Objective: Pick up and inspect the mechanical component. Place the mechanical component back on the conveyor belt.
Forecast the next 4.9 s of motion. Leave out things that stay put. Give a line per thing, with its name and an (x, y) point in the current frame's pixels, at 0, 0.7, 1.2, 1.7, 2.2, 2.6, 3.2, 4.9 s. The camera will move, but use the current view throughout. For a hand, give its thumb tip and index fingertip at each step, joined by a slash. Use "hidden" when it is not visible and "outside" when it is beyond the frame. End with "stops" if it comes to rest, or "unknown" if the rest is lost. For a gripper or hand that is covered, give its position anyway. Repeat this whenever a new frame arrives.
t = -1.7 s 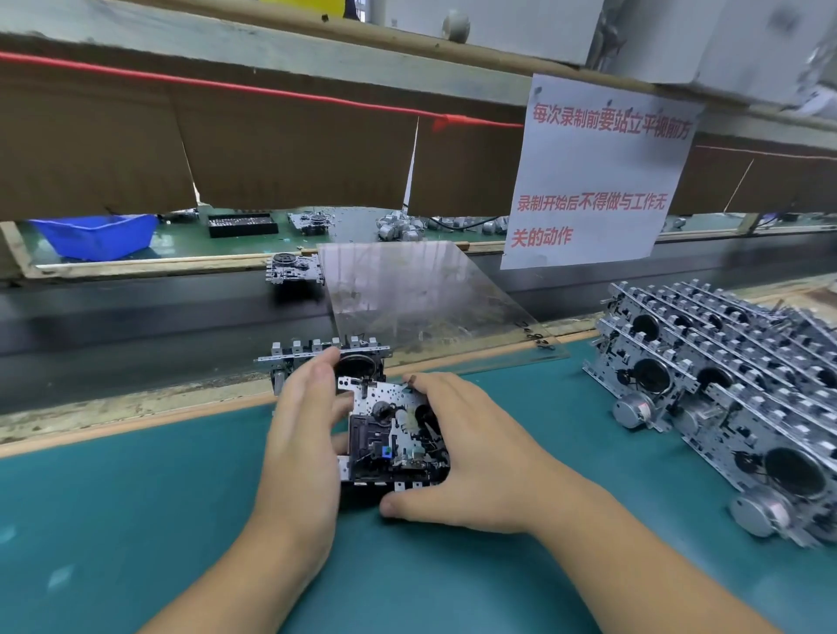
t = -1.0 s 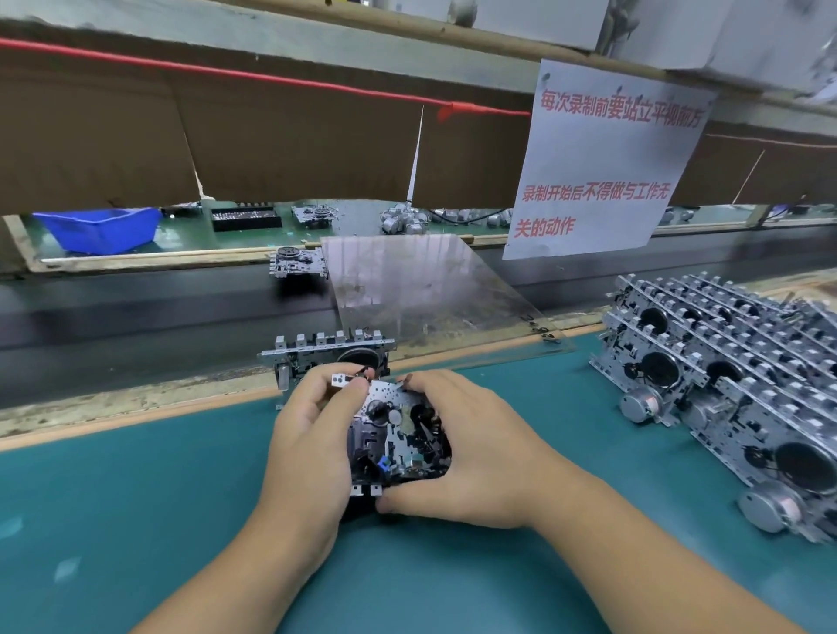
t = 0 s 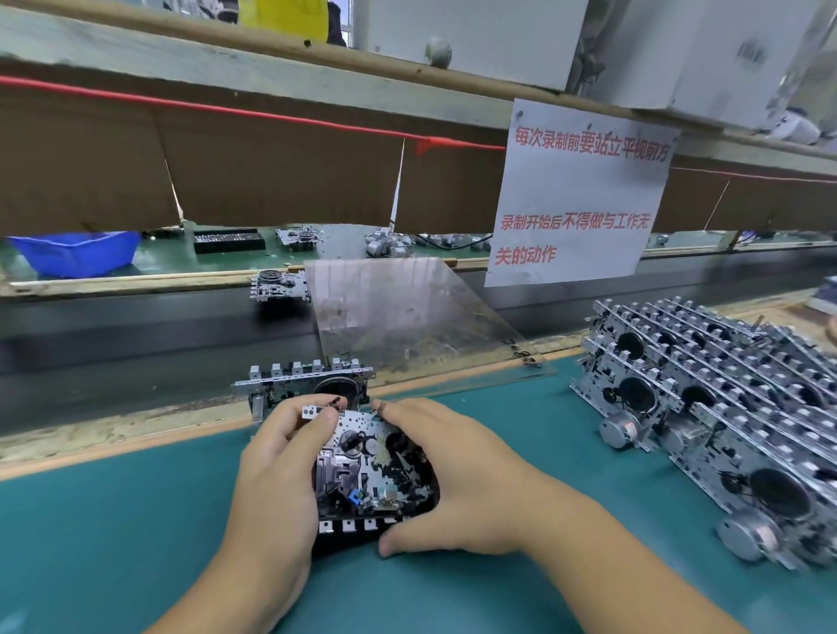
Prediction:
metal cassette mechanism: (370, 471) (366, 469) (365, 470) (366, 481) (383, 486) (386, 485) (390, 482) (370, 504)
left hand: (330, 412)/(347, 403) (326, 408)/(346, 399) (330, 410)/(346, 400) (332, 417)/(321, 394) (334, 445)/(376, 444) (334, 442)/(367, 448) (335, 433)/(383, 431) (341, 437)/(375, 431)
right hand: (373, 551)/(370, 399) (405, 544)/(385, 378) (409, 531)/(403, 449) (409, 528)/(407, 447) (415, 529)/(413, 441) (421, 530)/(404, 434) (438, 521)/(422, 455) (388, 451)/(390, 456)

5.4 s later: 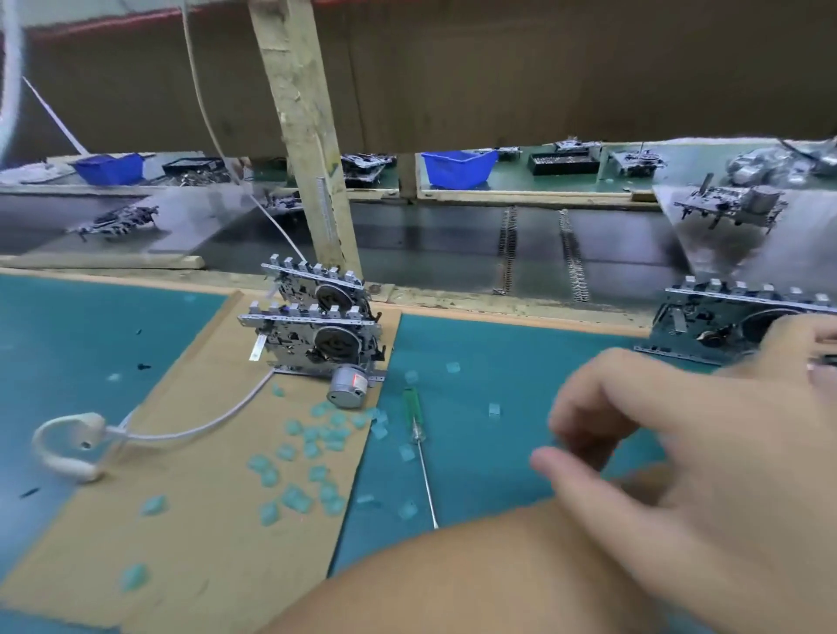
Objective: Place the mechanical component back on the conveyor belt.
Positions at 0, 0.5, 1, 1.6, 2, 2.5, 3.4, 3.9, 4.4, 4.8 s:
metal cassette mechanism: (732, 320) (732, 320) (732, 320) (732, 320) (732, 320) outside (822, 421) (828, 419) (827, 411) (825, 413)

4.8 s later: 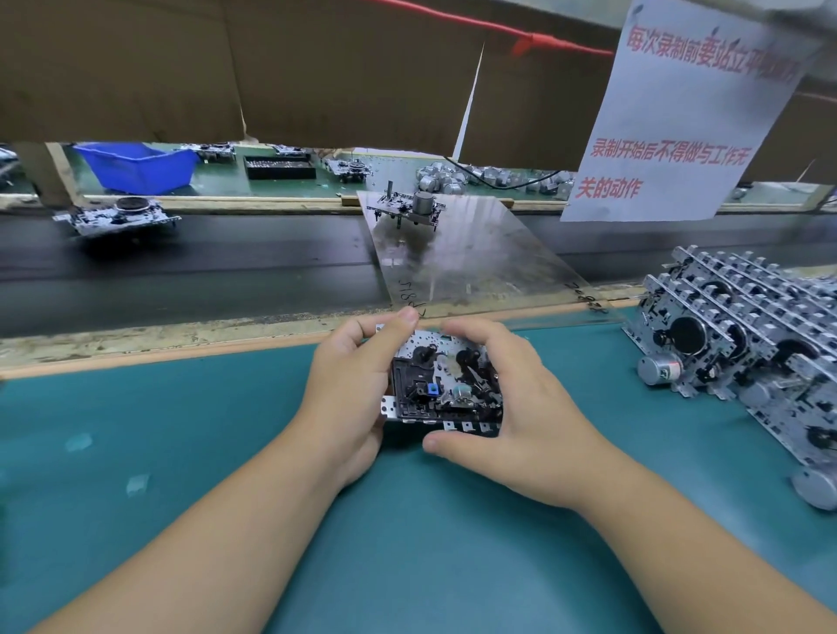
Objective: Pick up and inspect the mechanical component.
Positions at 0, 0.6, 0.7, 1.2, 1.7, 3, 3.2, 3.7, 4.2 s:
metal cassette mechanism: (441, 380) (447, 387) (449, 386) (444, 384) (440, 382) (449, 395) (446, 395) (450, 399) (454, 400)
left hand: (420, 313)/(408, 328) (437, 320)/(423, 331) (437, 323)/(424, 335) (424, 314)/(410, 331) (418, 312)/(407, 325) (440, 354)/(441, 335) (445, 349)/(445, 336) (431, 365)/(449, 337) (430, 345)/(454, 338)
right hand: (427, 444)/(435, 330) (451, 468)/(459, 306) (450, 460)/(462, 303) (459, 457)/(469, 301) (477, 453)/(472, 309) (499, 434)/(485, 379) (496, 435)/(472, 379) (477, 423)/(496, 419) (449, 421)/(484, 444)

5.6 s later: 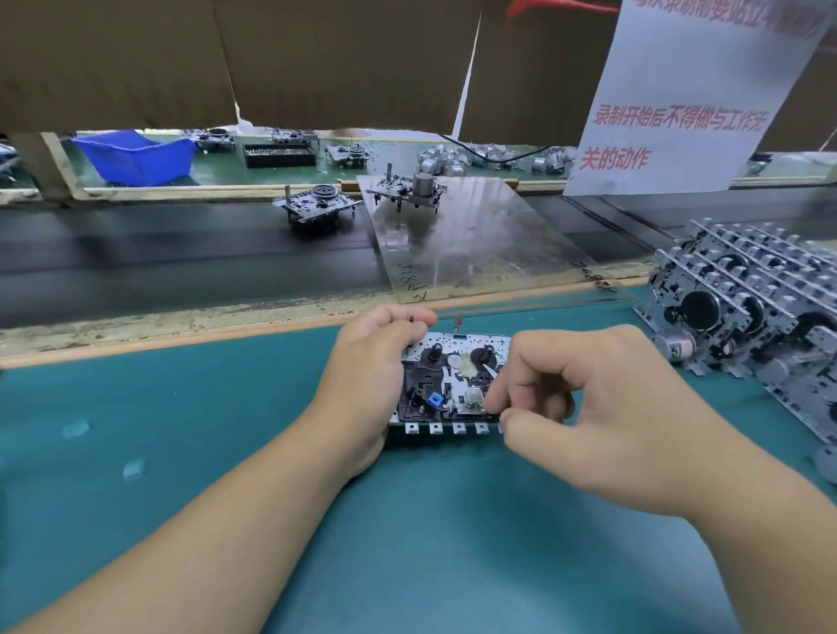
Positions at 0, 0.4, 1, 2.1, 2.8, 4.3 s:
metal cassette mechanism: (452, 383) (463, 386) (475, 380) (446, 373) (450, 375) (451, 385)
left hand: (418, 330)/(447, 320) (433, 328)/(454, 325) (441, 313)/(443, 323) (406, 308)/(406, 318) (419, 304)/(418, 321) (418, 316)/(423, 325)
right hand: (515, 422)/(539, 423) (484, 424)/(496, 426) (367, 463)/(409, 267) (441, 432)/(439, 375) (427, 447)/(445, 313) (478, 448)/(479, 361)

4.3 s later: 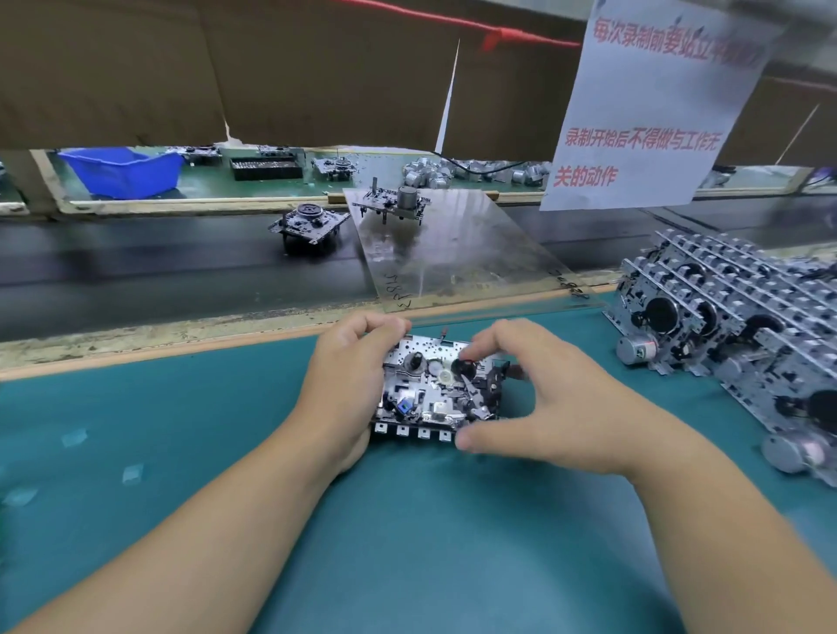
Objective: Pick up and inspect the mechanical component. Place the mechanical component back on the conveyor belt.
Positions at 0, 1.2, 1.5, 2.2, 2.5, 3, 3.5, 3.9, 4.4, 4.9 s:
metal cassette mechanism: (435, 388) (447, 355) (652, 354) (652, 315) stops
metal cassette mechanism: (392, 203) (392, 203) (392, 203) (392, 203) (392, 203) (388, 200) (418, 272) (442, 377) (411, 372) (410, 374)
left hand: (403, 324)/(408, 332) (404, 323)/(422, 320) (421, 335)/(434, 329) (409, 334)/(427, 330) (376, 312)/(380, 292) (380, 313)/(394, 313) (353, 294)/(341, 271) (399, 304)/(415, 300) (402, 296)/(403, 303) (401, 299)/(405, 317)
right hand: (458, 444)/(459, 365) (470, 372)/(464, 335) (662, 376)/(674, 343) (521, 372)/(536, 331) (405, 252)/(413, 226) (405, 215)/(399, 191) (441, 230)/(429, 245) (491, 281)/(454, 320) (377, 431)/(415, 283) (369, 434)/(401, 317)

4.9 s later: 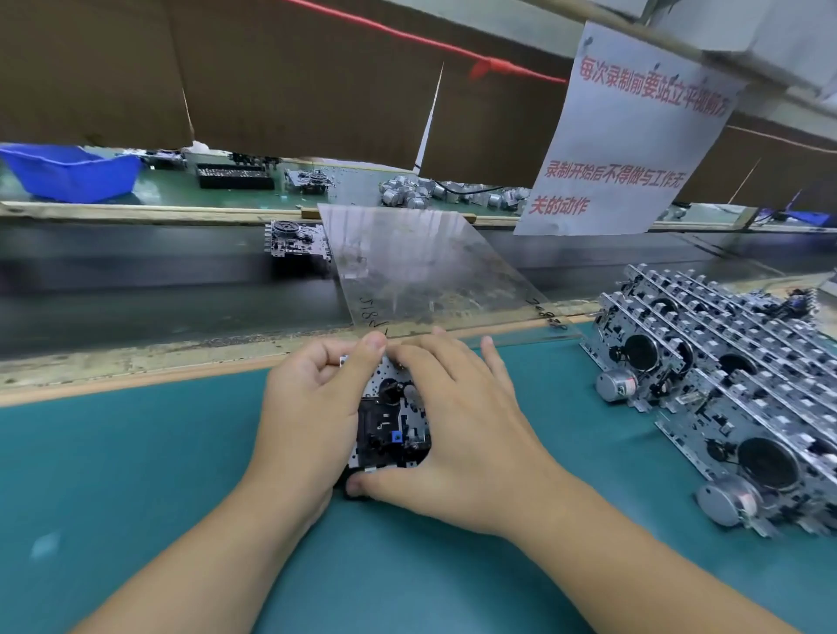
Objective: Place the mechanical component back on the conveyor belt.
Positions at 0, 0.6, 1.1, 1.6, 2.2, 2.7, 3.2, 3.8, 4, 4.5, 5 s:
left hand: (380, 335)/(384, 354) (354, 322)/(357, 341) (357, 320)/(357, 345) (379, 319)/(375, 343) (361, 324)/(359, 344) (361, 324)/(360, 348) (362, 321)/(362, 346) (363, 322)/(360, 343) (375, 330)/(372, 344) (374, 333)/(380, 343) (364, 330)/(369, 338)
right hand: (341, 489)/(379, 352) (380, 472)/(393, 404) (386, 469)/(396, 411) (385, 476)/(396, 341) (394, 479)/(403, 316) (413, 476)/(411, 317) (430, 469)/(416, 324) (443, 458)/(434, 323) (350, 512)/(381, 316) (342, 465)/(383, 356) (378, 463)/(391, 408)

